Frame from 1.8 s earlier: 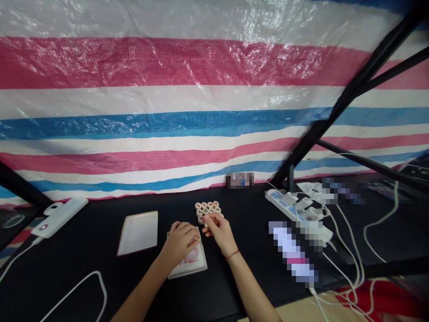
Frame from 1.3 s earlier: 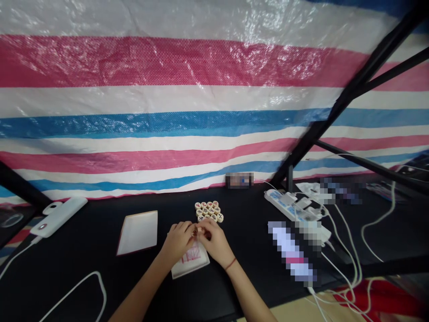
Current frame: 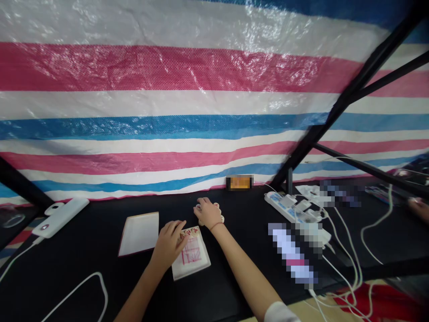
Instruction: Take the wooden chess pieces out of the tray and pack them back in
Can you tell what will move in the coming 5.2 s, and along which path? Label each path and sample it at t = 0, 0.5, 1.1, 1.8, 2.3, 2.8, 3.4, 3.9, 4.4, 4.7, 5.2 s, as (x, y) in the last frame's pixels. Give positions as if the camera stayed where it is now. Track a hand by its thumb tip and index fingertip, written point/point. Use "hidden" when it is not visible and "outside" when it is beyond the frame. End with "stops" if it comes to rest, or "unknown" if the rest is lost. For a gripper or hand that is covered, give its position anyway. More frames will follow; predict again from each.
round wooden chess piece: hidden hidden (179, 229) (188, 231) (188, 233) (187, 241) (177, 246) (177, 244) hidden hidden hidden
round wooden chess piece: hidden hidden hidden hidden hidden hidden hidden hidden hidden (186, 217) (175, 239)
left hand: (186, 235)/(187, 222) (182, 239)/(185, 229) (176, 235)/(177, 226) (179, 252)/(182, 252) (179, 250)/(180, 250) (176, 244)/(178, 232) (172, 249)/(178, 230) (176, 247)/(179, 227) (177, 242)/(180, 228) (181, 234)/(180, 218) (177, 241)/(180, 234)
right hand: (197, 208)/(198, 203) (197, 207)/(194, 206) (176, 231)/(176, 223) (187, 230)/(187, 228) (187, 232)/(186, 230) (190, 247)/(182, 241) (181, 249)/(175, 251) (196, 214)/(194, 211) (202, 208)/(201, 204) (187, 215)/(186, 211) (186, 226)/(187, 222)

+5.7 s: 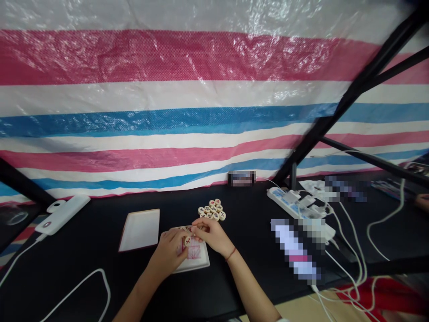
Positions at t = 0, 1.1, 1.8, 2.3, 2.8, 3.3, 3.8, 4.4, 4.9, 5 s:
round wooden chess piece: (194, 229) (202, 233) (191, 239) (183, 240) hidden hidden hidden hidden hidden hidden
round wooden chess piece: hidden hidden hidden hidden hidden hidden (187, 226) (206, 223) (198, 237) (195, 239)
left hand: (183, 246)/(190, 238) (185, 247)/(191, 241) (181, 245)/(185, 225) (177, 247)/(185, 226) (187, 242)/(191, 223) (186, 240)/(192, 223) (187, 230)/(190, 217) (193, 245)/(194, 247) (191, 243)/(194, 226) (191, 244)/(194, 226)
right hand: (191, 228)/(192, 227) (200, 229)/(200, 229) (191, 246)/(186, 239) (185, 246)/(184, 244) (208, 202)/(206, 199) (211, 207)/(208, 202) (187, 224)/(187, 219) (204, 221)/(206, 220) (200, 242)/(195, 235) (199, 246)/(192, 241)

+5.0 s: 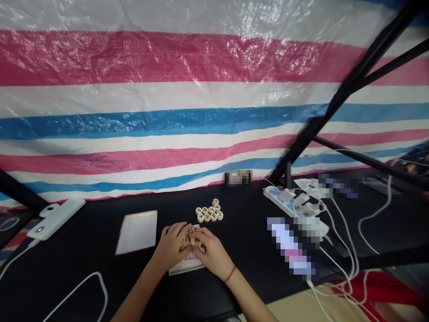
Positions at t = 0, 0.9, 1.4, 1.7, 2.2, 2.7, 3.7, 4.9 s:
round wooden chess piece: (216, 202) (213, 199) (212, 198) (211, 199) (191, 230) (208, 222) (197, 241) (198, 233)
left hand: (189, 245)/(192, 226) (192, 243)/(194, 223) (192, 240)/(193, 224) (194, 236)/(188, 214) (192, 236)/(196, 224) (195, 241)/(197, 244) (195, 243)/(199, 229) (190, 239)/(193, 224)
right hand: (197, 246)/(190, 241) (209, 208)/(207, 203) (212, 201)/(210, 198) (206, 201)/(205, 200) (191, 230)/(191, 227) (210, 221)/(209, 223) (200, 244)/(195, 241) (197, 210)/(198, 203)

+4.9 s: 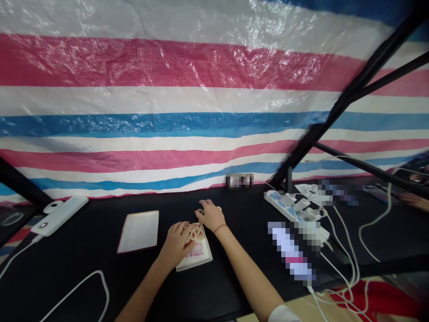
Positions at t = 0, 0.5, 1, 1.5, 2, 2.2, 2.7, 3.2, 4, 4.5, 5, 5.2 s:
round wooden chess piece: hidden hidden (182, 235) (195, 233) (188, 248) (184, 249) (181, 250) hidden hidden hidden hidden hidden
round wooden chess piece: hidden hidden hidden hidden hidden hidden hidden hidden (179, 241) (180, 254) (186, 250) (188, 248)
round wooden chess piece: hidden hidden hidden hidden hidden hidden hidden (205, 210) (188, 231) (205, 231) (206, 241) (200, 247)
left hand: (192, 240)/(195, 225) (186, 231)/(186, 218) (183, 243)/(185, 230) (183, 250)/(185, 251) (175, 238)/(180, 231) (176, 236)/(181, 228) (176, 234)/(181, 228) (185, 240)/(189, 231) (184, 239)/(187, 230) (185, 250)/(185, 252) (191, 251)/(191, 255) (187, 249)/(190, 243)
right hand: (199, 211)/(200, 205) (194, 211)/(194, 207) (182, 235)/(183, 231) (194, 232)/(195, 230) (191, 254)/(183, 248) (188, 254)/(181, 249) (186, 255)/(180, 249) (205, 211)/(203, 210) (185, 236)/(184, 231) (204, 231)/(204, 229) (204, 242)/(204, 239) (199, 254)/(195, 248)

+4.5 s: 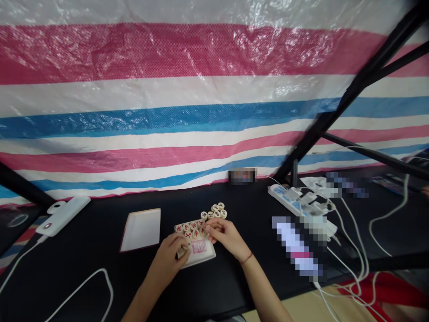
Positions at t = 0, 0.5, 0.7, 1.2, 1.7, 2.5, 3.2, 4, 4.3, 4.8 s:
round wooden chess piece: (182, 252) (188, 248) (190, 246) (183, 248) hidden hidden hidden hidden hidden hidden
round wooden chess piece: (207, 229) (208, 239) (202, 244) (193, 247) (190, 245) hidden hidden hidden hidden hidden
round wooden chess piece: hidden hidden hidden hidden hidden hidden (196, 216) (212, 224) (210, 237) (200, 245)
left hand: (187, 248)/(187, 250) (193, 248)/(193, 252) (189, 246)/(192, 241) (187, 248)/(191, 228) (186, 249)/(192, 228) (195, 249)/(198, 224) (191, 232)/(191, 216) (203, 251)/(202, 252) (200, 248)/(201, 245) (193, 247)/(195, 224)
right hand: (206, 229)/(206, 227) (206, 240)/(206, 236) (201, 251)/(197, 246) (197, 252)/(191, 252) (195, 249)/(190, 247) (214, 207)/(211, 204) (197, 216)/(195, 209) (212, 225)/(212, 224) (208, 239)/(208, 235) (203, 251)/(200, 248)

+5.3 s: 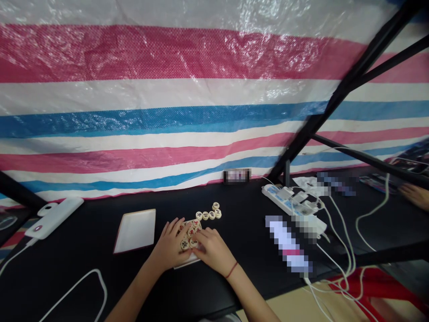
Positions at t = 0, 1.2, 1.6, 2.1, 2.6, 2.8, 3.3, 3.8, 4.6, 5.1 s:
round wooden chess piece: hidden (190, 234) (182, 243) hidden hidden hidden (193, 242) (193, 242) (193, 242) hidden
round wooden chess piece: (216, 206) (196, 225) (205, 216) (210, 223) (208, 238) (206, 242) (201, 242) (201, 240) (200, 241) hidden
round wooden chess piece: (199, 216) (199, 216) (199, 216) (199, 216) (199, 216) (199, 216) (199, 216) (199, 216) (199, 211) (178, 235)
left hand: (187, 249)/(190, 225) (193, 235)/(196, 223) (189, 243)/(190, 240) (203, 250)/(202, 247) (201, 245)/(202, 239) (200, 246)/(201, 231) (192, 247)/(196, 225) (193, 246)/(195, 225) (175, 237)/(177, 226) (174, 243)/(174, 232)
right hand: (196, 247)/(195, 243) (192, 230)/(191, 225) (208, 217)/(208, 216) (211, 224)/(210, 222) (207, 243)/(204, 236) (206, 248)/(199, 242) (205, 246)/(196, 243) (204, 243)/(198, 235) (201, 214)/(196, 210) (178, 241)/(177, 233)

